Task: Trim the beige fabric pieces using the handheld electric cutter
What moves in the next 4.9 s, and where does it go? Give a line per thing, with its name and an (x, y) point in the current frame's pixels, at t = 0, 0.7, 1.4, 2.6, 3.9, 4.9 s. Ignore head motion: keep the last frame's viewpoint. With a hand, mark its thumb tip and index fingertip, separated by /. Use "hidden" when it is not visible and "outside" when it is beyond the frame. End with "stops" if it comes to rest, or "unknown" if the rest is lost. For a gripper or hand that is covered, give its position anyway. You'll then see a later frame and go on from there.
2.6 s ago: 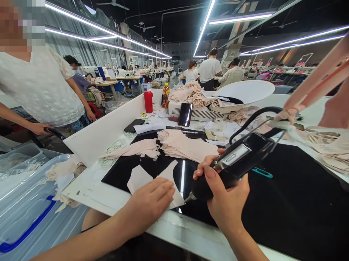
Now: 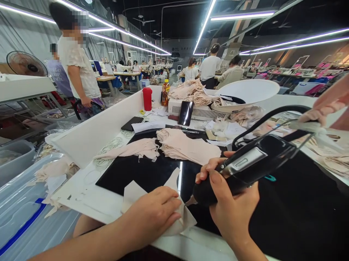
black handheld electric cutter: hidden hidden (225, 162) hidden (225, 157) (215, 143)
beige fabric piece: (161, 203) (160, 202) (161, 203) (165, 216) (168, 217) (168, 218)
left hand: (182, 215)/(183, 206) (178, 223)/(183, 207) (180, 222)/(183, 207) (172, 195)/(178, 194) (173, 221)/(180, 201) (173, 223)/(182, 200)
right hand: (207, 168)/(225, 156) (207, 167)/(226, 155) (202, 159)/(220, 151) (202, 164)/(221, 156) (197, 154)/(214, 149) (192, 145)/(206, 144)

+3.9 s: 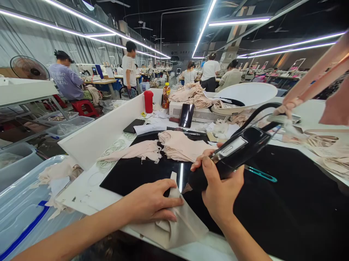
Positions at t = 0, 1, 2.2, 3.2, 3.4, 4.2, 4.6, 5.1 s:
black handheld electric cutter: (230, 157) (221, 145) (314, 153) stops
beige fabric piece: (172, 219) (172, 219) (173, 218) (177, 180) (186, 152) (190, 149) stops
left hand: (177, 223)/(184, 202) (177, 225)/(185, 202) (171, 187)/(175, 192) (171, 151)/(172, 148) (173, 132)/(174, 129) (145, 146)/(143, 143) (142, 146)/(140, 142) (140, 144)/(140, 145)
right hand: (200, 155)/(217, 151) (195, 147)/(208, 146) (254, 177)/(250, 170) (177, 167)/(178, 171) (192, 148)/(193, 150) (206, 158)/(204, 157) (199, 165)/(196, 164) (191, 176)/(188, 178)

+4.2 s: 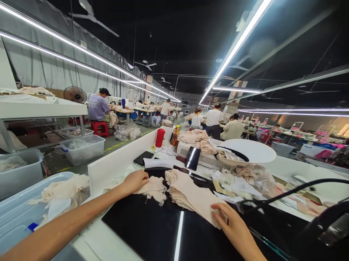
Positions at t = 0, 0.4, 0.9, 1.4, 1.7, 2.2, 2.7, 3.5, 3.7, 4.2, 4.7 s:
black handheld electric cutter: (322, 232) (322, 232) (322, 232) (322, 232) (322, 232) (322, 232) (322, 232) (322, 232) (322, 232) (322, 232) (315, 230)
beige fabric piece: (148, 186) (143, 188) (145, 188) (156, 232) outside outside outside outside outside outside outside
left hand: (151, 180)/(150, 176) (149, 179)/(147, 175) (147, 177)/(146, 177) (171, 208)/(178, 207) (185, 226)/(186, 229) (196, 237)/(187, 240) outside (204, 236)/(189, 239) (205, 229)/(197, 234) outside outside
right hand: (214, 211)/(211, 209) (205, 218)/(202, 216) (196, 231)/(192, 232) (183, 219)/(177, 219) (189, 229)/(189, 227) (208, 254)/(202, 253) outside/(204, 239) outside outside outside (278, 220)/(296, 210)

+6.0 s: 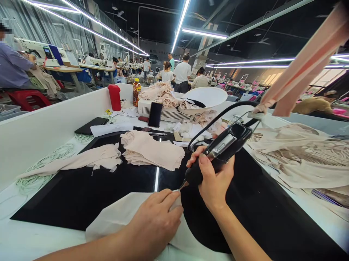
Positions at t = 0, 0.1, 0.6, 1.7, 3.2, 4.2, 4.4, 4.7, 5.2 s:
beige fabric piece: (145, 217) (144, 217) (143, 218) (143, 218) (139, 217) (131, 199) stops
left hand: (179, 213)/(181, 211) (180, 214)/(182, 212) (180, 218)/(181, 211) (178, 218)/(180, 211) (174, 212)/(178, 205) (188, 242)/(193, 216) (185, 236)/(191, 213) (185, 233)/(193, 215) (186, 233)/(193, 215)
right hand: (197, 153)/(209, 148) (197, 153)/(209, 148) (201, 153)/(213, 148) (202, 153)/(214, 150) (202, 154)/(215, 150) (225, 177)/(238, 174) (225, 176)/(238, 171) (225, 175)/(238, 170) (220, 175)/(236, 172)

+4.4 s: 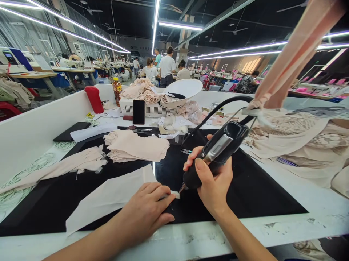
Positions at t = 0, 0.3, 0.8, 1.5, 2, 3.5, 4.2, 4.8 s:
black handheld electric cutter: (215, 154) (215, 154) (214, 153) (214, 154) (218, 157) (223, 161) (223, 160) (226, 152)
beige fabric piece: (120, 196) (120, 195) (120, 195) (120, 195) (120, 196) (126, 195) stops
left hand: (173, 217)/(178, 197) (173, 214)/(179, 198) (173, 214)/(179, 199) (171, 210)/(177, 195) (171, 210)/(177, 195) (163, 190)/(168, 190) (166, 195)/(171, 195) (170, 202)/(172, 197)
right hand: (193, 157)/(204, 151) (194, 156)/(205, 150) (190, 156)/(203, 152) (192, 156)/(204, 151) (195, 160)/(206, 154) (197, 165)/(209, 158) (199, 164)/(212, 146) (201, 155)/(216, 137)

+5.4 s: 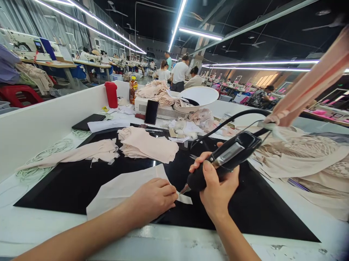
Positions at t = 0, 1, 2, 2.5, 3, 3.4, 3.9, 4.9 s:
black handheld electric cutter: (225, 160) (237, 166) (234, 168) (233, 155) (221, 150) (215, 150) (208, 146) (208, 153)
beige fabric piece: (134, 190) (134, 189) (133, 189) (153, 188) (152, 203) (147, 204) (146, 206) (142, 207)
left hand: (174, 204)/(177, 199) (174, 203)/(176, 200) (174, 201)/(177, 199) (161, 186)/(165, 189) (172, 193)/(179, 179) (167, 203)/(176, 180) (166, 204)/(172, 183) (164, 204)/(173, 182)
right hand: (202, 158)/(214, 152) (211, 162)/(226, 152) (213, 166)/(226, 156) (216, 151)/(226, 151) (205, 149)/(213, 147) (200, 148)/(208, 145) (191, 149)/(201, 143) (190, 156)/(199, 151)

